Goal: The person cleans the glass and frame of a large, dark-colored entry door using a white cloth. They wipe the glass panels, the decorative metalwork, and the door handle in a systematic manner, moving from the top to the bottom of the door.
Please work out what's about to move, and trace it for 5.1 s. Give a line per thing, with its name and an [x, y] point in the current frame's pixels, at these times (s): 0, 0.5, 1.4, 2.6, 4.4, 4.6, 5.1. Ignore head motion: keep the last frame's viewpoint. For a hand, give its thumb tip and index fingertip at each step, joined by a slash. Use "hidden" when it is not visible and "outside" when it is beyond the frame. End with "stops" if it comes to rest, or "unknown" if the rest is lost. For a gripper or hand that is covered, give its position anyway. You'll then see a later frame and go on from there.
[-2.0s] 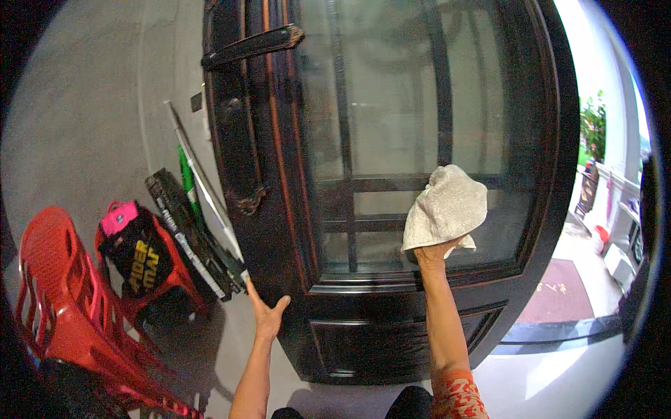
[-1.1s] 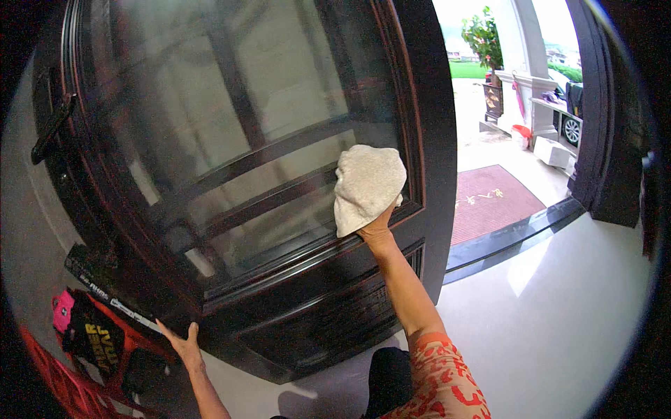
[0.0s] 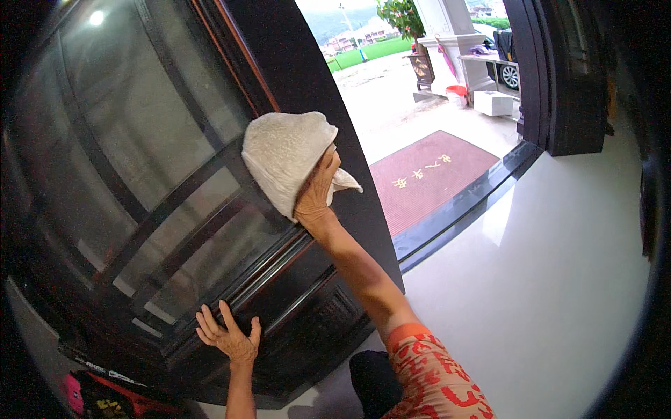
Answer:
white cloth: [288, 159] [371, 219] [327, 231] [326, 277] [343, 275] [350, 283] [361, 280]
right hand: [320, 160]/[312, 144] [373, 222]/[375, 200] [308, 236]/[318, 215] [300, 275]/[312, 264] [342, 272]/[334, 260] [345, 266]/[345, 268] [348, 270]/[348, 272]

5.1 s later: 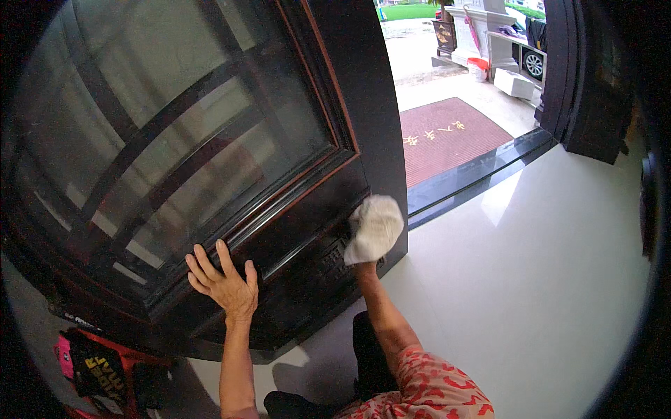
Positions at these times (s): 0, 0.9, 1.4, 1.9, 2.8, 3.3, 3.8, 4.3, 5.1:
white cloth: [374, 228] [309, 208] [196, 281] [140, 314] [190, 342] [155, 320] [138, 342] [58, 285] [32, 258]
left hand: [245, 262]/[219, 242] [262, 266]/[232, 244] [193, 313]/[166, 304] [151, 302]/[128, 306] [189, 336]/[175, 348] [156, 309]/[137, 321] [114, 323]/[112, 315] [52, 274]/[50, 267] [30, 242]/[27, 235]
right hand: [361, 216]/[361, 218] [283, 213]/[282, 201] [206, 305]/[188, 281] [194, 262]/[176, 253] [203, 252]/[183, 236] [206, 252]/[187, 236] [225, 253]/[211, 239] [167, 287]/[152, 279] unknown

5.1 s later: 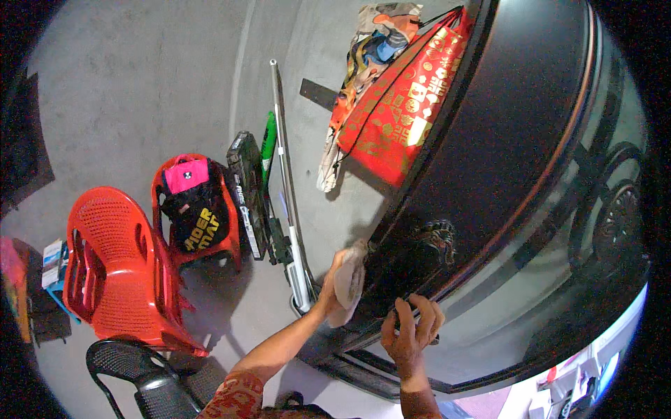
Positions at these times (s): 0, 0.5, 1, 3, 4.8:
white cloth: [349, 281] [380, 252] [342, 236] [387, 276] [418, 263]
dark entry door with glass panel: [545, 251] [544, 238] [538, 224] [466, 236] [496, 198]
left hand: [360, 272]/[356, 249] [389, 256]/[393, 238] [355, 243]/[350, 222] [329, 124]/[331, 111] [338, 108]/[338, 96]
right hand: [401, 315]/[403, 302] [406, 305]/[415, 296] [340, 289]/[345, 269] [406, 261]/[433, 276] [408, 242]/[416, 229]

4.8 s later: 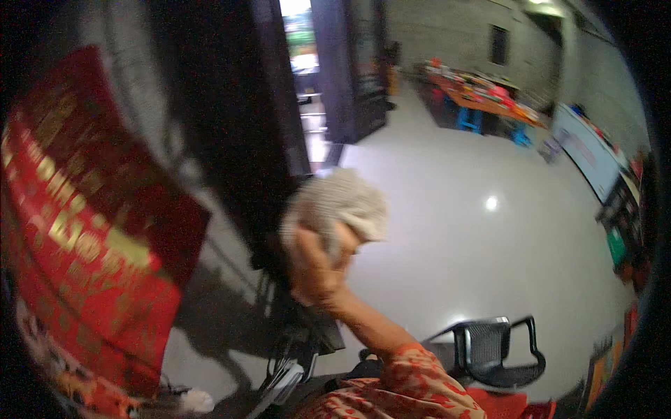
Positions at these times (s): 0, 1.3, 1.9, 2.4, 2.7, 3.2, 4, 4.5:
white cloth: [335, 215] [361, 221] [364, 214] [377, 214] [363, 218] [366, 216] [367, 216] [360, 232]
dark entry door with glass panel: [246, 136] [307, 169] [304, 168] [323, 161] [321, 161] [315, 163] [316, 176] [312, 122]
right hand: [293, 244]/[297, 227] [345, 223]/[367, 192] [354, 216]/[368, 192] [367, 208]/[374, 183] [361, 212]/[370, 185] [361, 210]/[367, 188] [354, 198]/[362, 176] [344, 236]/[357, 215]

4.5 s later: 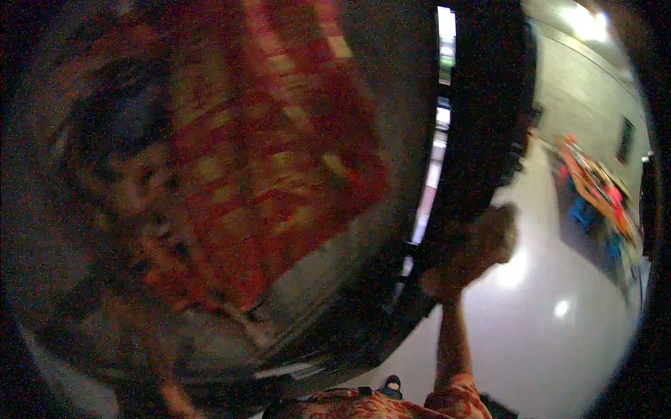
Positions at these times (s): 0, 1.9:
white cloth: [488, 239] [461, 262]
dark entry door with glass panel: [482, 147] [433, 164]
right hand: [474, 239]/[491, 225] [434, 283]/[453, 270]

